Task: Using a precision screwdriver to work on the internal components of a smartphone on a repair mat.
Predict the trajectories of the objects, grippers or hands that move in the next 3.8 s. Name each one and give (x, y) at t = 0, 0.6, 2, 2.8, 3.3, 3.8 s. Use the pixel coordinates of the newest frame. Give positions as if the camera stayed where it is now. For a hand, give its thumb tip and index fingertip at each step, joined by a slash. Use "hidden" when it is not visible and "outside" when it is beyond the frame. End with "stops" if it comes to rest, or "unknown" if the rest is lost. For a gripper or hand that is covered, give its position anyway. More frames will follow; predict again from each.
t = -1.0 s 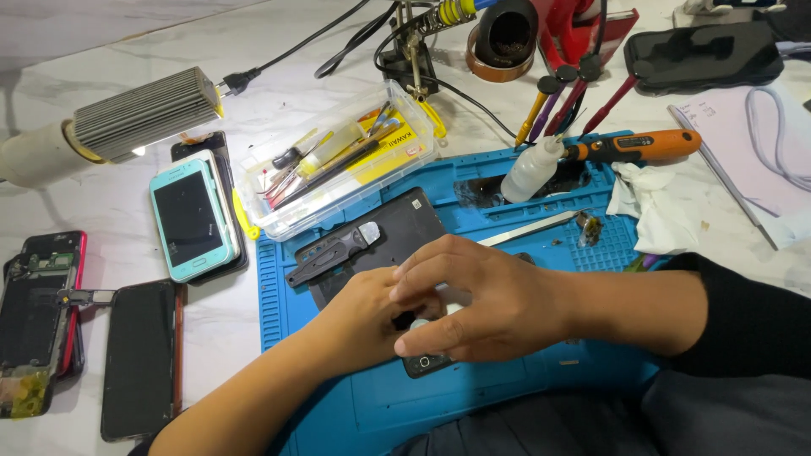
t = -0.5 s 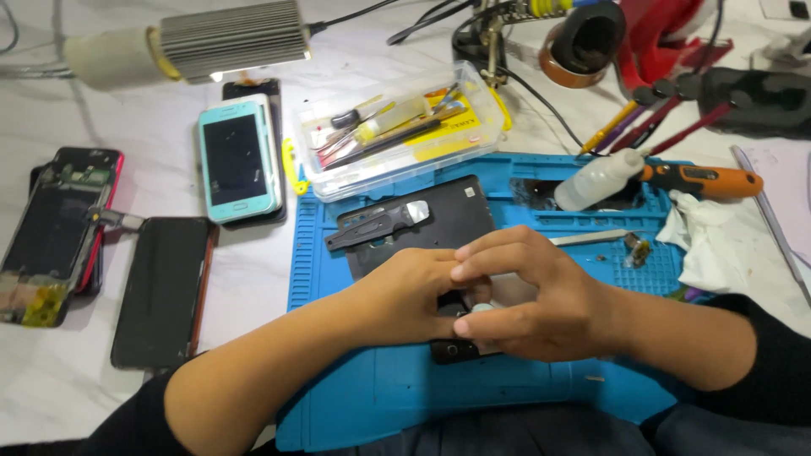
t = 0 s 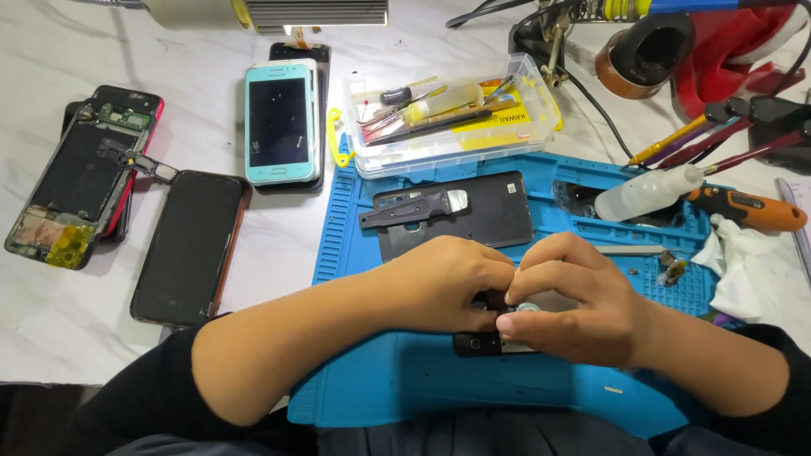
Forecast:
precision screwdriver with silver cap: (523, 310) (531, 281) (527, 280) (529, 281) (526, 284) (525, 287)
left hand: (502, 317)/(498, 309) (507, 289)/(506, 289) (501, 300)/(497, 296) stops
right hand: (507, 328)/(502, 320) (524, 298)/(529, 260) (514, 308)/(513, 275) (513, 311)/(512, 281) (525, 300)/(512, 274) (522, 303)/(513, 276)

